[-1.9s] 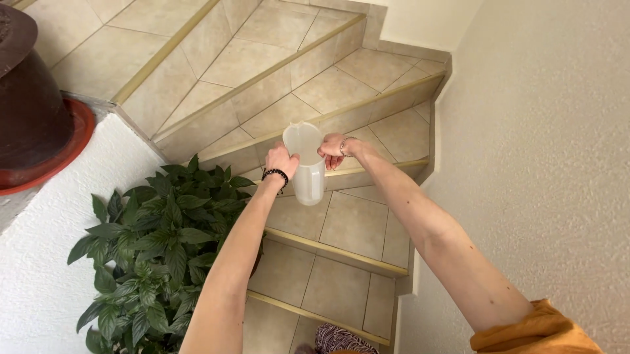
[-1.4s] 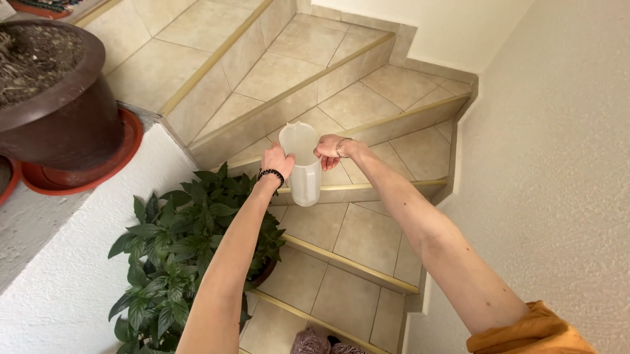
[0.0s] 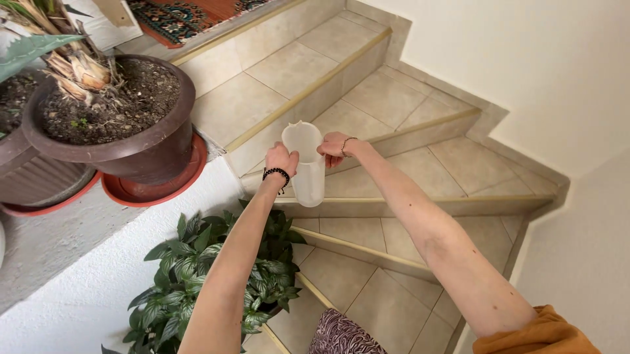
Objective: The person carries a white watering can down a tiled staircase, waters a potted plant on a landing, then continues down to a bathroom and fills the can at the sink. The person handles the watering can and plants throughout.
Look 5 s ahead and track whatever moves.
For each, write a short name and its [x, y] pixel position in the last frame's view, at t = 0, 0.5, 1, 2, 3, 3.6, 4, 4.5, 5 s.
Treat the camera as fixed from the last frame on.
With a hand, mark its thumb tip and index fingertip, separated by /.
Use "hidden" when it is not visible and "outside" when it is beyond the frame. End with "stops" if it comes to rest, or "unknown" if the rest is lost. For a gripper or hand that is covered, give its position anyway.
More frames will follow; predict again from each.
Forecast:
translucent white plastic jug: [306, 164] [285, 126] [252, 87] [199, 30] [161, 24] [151, 22] [151, 22] [165, 26] [195, 44]
left hand: [291, 155]/[287, 154] [266, 116]/[259, 119] [232, 69]/[228, 81] [160, 41]/[149, 51] [165, 70]/[152, 63] [162, 71]/[149, 68] [162, 73]/[150, 73] [165, 72]/[153, 71] [162, 57]/[156, 50]
right hand: [320, 155]/[325, 164] [296, 106]/[300, 115] [245, 49]/[263, 62] [192, 27]/[196, 9] [157, 38]/[149, 26] [149, 40]/[136, 33] [149, 40]/[140, 36] [158, 40]/[148, 34] [173, 34]/[175, 19]

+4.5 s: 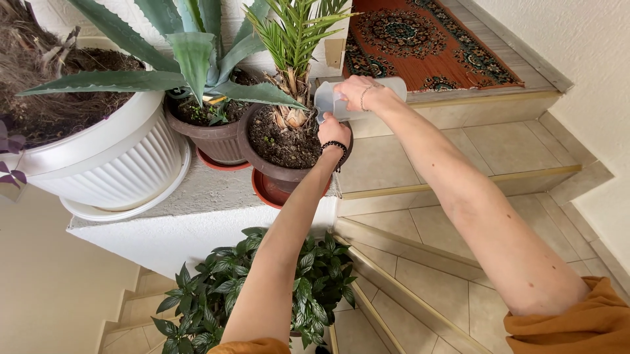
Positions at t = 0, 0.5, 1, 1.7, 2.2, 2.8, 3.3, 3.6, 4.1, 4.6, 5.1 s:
translucent white plastic jug: [359, 98] [372, 124] [371, 159] [318, 184] [273, 176] [256, 155] [251, 146] [250, 143] [247, 143] [245, 141] [246, 147]
left hand: [339, 124]/[331, 119] [344, 119]/[343, 111] [348, 120]/[345, 122] [297, 134]/[298, 135] [264, 128]/[268, 123] [261, 133]/[265, 124] [263, 132]/[269, 122] [265, 129]/[272, 121] [267, 127]/[275, 122] [271, 121]/[278, 120] [266, 122]/[271, 124]
right hand: [349, 109]/[346, 102] [361, 116]/[370, 108] [368, 140]/[378, 129] [318, 160]/[331, 160] [283, 147]/[292, 152] [281, 135]/[288, 144] stops

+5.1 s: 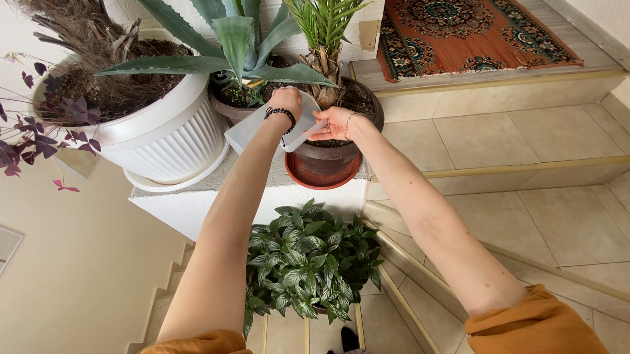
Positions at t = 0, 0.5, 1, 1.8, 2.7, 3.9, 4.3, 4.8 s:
translucent white plastic jug: [274, 126] [275, 156] [247, 172] [154, 223] [96, 277] [142, 250] [146, 255] [150, 253]
left hand: [293, 103]/[298, 105] [267, 119]/[267, 120] [229, 142]/[234, 161] [153, 221]/[158, 231] [91, 285]/[104, 288] [130, 261]/[140, 267] [138, 262]/[145, 270] [142, 260]/[148, 268]
right hand: [310, 112]/[314, 120] [293, 132]/[303, 139] [258, 160]/[268, 162] [162, 199]/[181, 212] [109, 268]/[131, 262] [153, 232]/[164, 227] [154, 238]/[163, 238] [161, 236]/[169, 235]

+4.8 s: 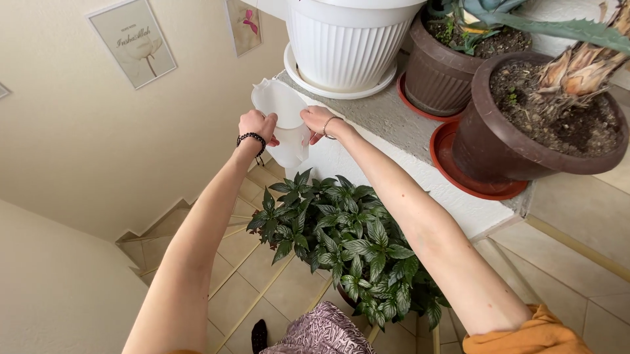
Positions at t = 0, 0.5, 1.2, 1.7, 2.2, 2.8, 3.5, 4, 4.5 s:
translucent white plastic jug: [285, 123] [264, 126] [224, 131] [207, 130] [200, 130] [201, 127] [199, 125] [194, 128] [206, 124]
left hand: [278, 123]/[275, 134] [255, 125]/[255, 137] [214, 129]/[216, 141] [198, 128]/[200, 140] [191, 128]/[196, 141] [190, 126]/[194, 139] [189, 123]/[192, 134] [184, 126]/[186, 137] [196, 122]/[196, 130]
right hand: [302, 115]/[303, 122] [279, 120]/[283, 127] [236, 124]/[244, 130] [216, 123]/[226, 129] [210, 121]/[222, 124] [213, 119]/[224, 123] [209, 116]/[220, 120] [205, 121]/[216, 127] [220, 117]/[228, 121]

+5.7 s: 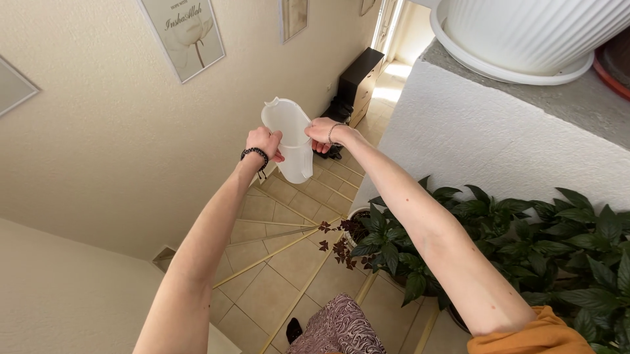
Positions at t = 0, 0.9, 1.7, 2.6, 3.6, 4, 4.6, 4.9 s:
translucent white plastic jug: [290, 141] [265, 141] [257, 128] [248, 127] [263, 135] [252, 137] [227, 137] [221, 136]
left hand: [285, 139]/[281, 150] [256, 139]/[257, 155] [248, 126]/[251, 141] [240, 125]/[241, 140] [254, 133]/[256, 147] [243, 135]/[244, 147] [216, 135]/[218, 147] [208, 133]/[211, 145]
right hand: [306, 134]/[310, 144] [279, 134]/[286, 145] [271, 119]/[278, 131] [262, 120]/[270, 132] [274, 130]/[280, 140] [263, 133]/[269, 142] [239, 134]/[244, 143] [233, 134]/[238, 143]

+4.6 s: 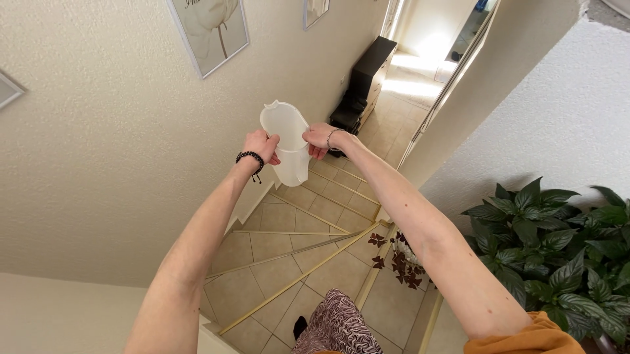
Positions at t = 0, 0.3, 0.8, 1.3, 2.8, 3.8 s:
translucent white plastic jug: [288, 144] [280, 143] [267, 136] [267, 126] [277, 114] [273, 107]
left hand: [277, 142]/[279, 158] [266, 140]/[270, 156] [254, 136]/[258, 150] [254, 127]/[259, 141] [267, 112]/[266, 124] [262, 103]/[262, 112]
right hand: [304, 139]/[308, 150] [294, 140]/[298, 150] [280, 132]/[285, 142] [276, 123]/[283, 128] [289, 115]/[292, 120] [285, 107]/[286, 115]

